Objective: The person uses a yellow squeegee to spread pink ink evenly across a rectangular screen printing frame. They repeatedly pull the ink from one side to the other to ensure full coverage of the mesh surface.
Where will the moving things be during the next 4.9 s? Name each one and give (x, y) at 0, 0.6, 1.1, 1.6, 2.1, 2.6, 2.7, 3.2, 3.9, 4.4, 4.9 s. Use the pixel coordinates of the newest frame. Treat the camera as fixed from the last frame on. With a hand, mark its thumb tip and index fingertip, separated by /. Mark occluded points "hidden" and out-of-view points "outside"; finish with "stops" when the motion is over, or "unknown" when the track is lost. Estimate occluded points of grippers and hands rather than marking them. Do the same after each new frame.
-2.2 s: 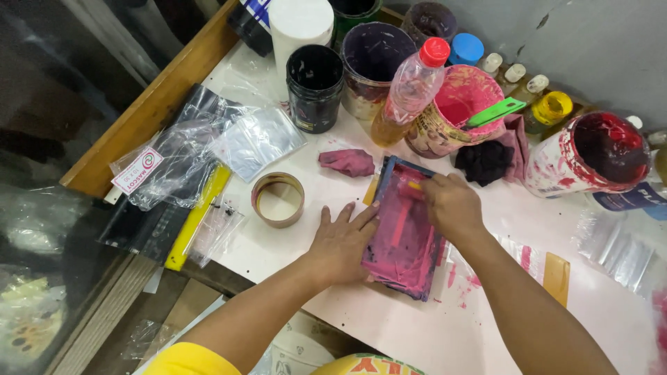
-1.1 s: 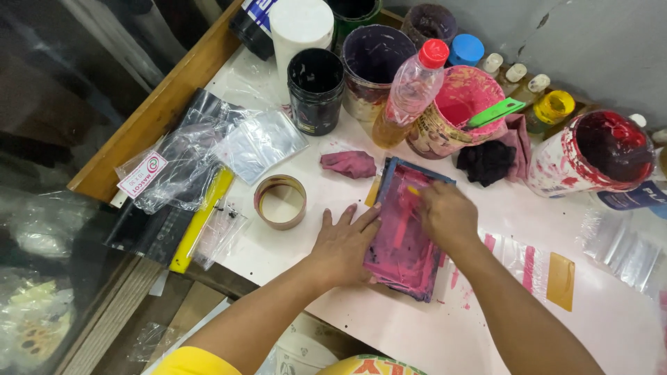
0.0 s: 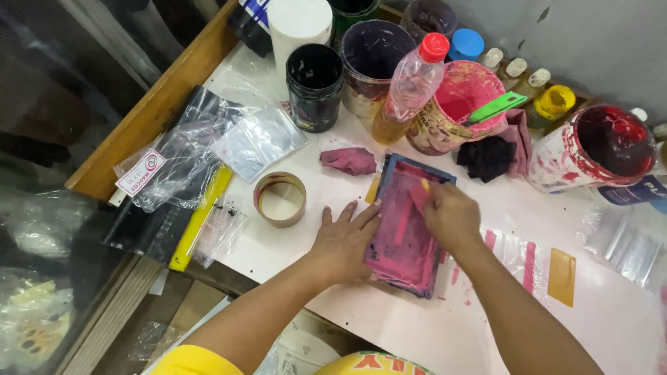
small yellow squeegee: (424, 187) (423, 183) (413, 184) (404, 226) (410, 233) (406, 177) (401, 196) (389, 267) (422, 188) (429, 185) (414, 177)
right hand: (428, 201)/(429, 196) (426, 197)/(429, 195) (424, 193)/(420, 184) (413, 235)/(414, 229) (420, 251)/(417, 240) (419, 183)/(414, 180) (413, 201)/(408, 197) (403, 273)/(399, 276) (418, 200)/(427, 203) (428, 197)/(434, 199) (427, 181)/(422, 182)

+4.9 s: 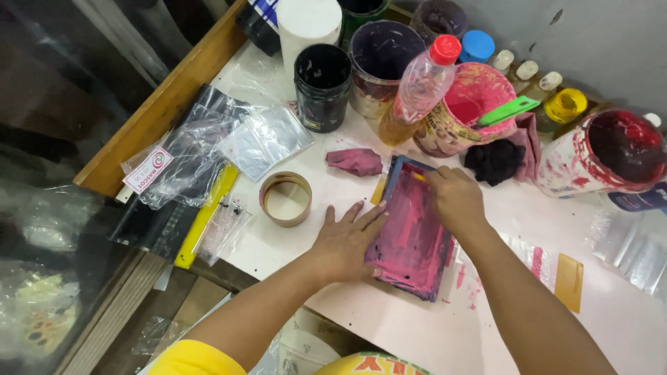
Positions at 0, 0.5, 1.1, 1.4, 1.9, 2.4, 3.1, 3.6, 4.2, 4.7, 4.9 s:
small yellow squeegee: (420, 177) (390, 274) (433, 184) (425, 181) (422, 173) (388, 269) (410, 178) (381, 266) (428, 192) (425, 174) (417, 192)
left hand: (381, 277)/(387, 215) (383, 273)/(385, 216) (381, 278)/(387, 220) (382, 278)/(387, 220) (385, 277)/(387, 217) (381, 277)/(386, 220) (381, 284)/(389, 218) (375, 289)/(384, 212) stops
right hand: (433, 182)/(428, 182) (400, 279)/(397, 276) (433, 196)/(437, 195) (425, 195)/(431, 195) (434, 187)/(430, 179) (398, 277)/(397, 277) (420, 184)/(415, 182) (391, 272)/(394, 273) (428, 199)/(435, 206) (437, 184)/(430, 176) (421, 199)/(421, 195)

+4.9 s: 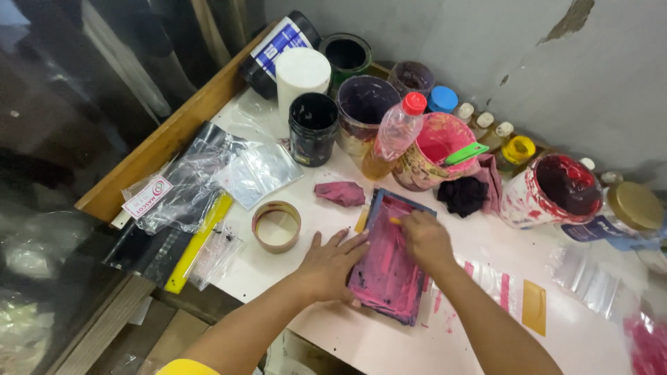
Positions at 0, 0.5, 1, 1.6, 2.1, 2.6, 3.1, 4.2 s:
small yellow squeegee: (396, 221) (379, 293) (408, 216) (410, 199) (401, 208) (372, 299) stops
left hand: (359, 308)/(369, 244) (356, 310)/(367, 244) (356, 310)/(368, 245) (357, 310)/(369, 244) (358, 310)/(369, 244) (360, 309)/(368, 244) (358, 313)/(368, 245) (324, 258)/(318, 251)
right hand: (400, 227)/(400, 224) (395, 292)/(388, 292) (407, 229)/(413, 225) (418, 211)/(419, 207) (414, 219)/(405, 209) (382, 304)/(377, 300) (381, 308)/(375, 291) (544, 368)/(527, 366)

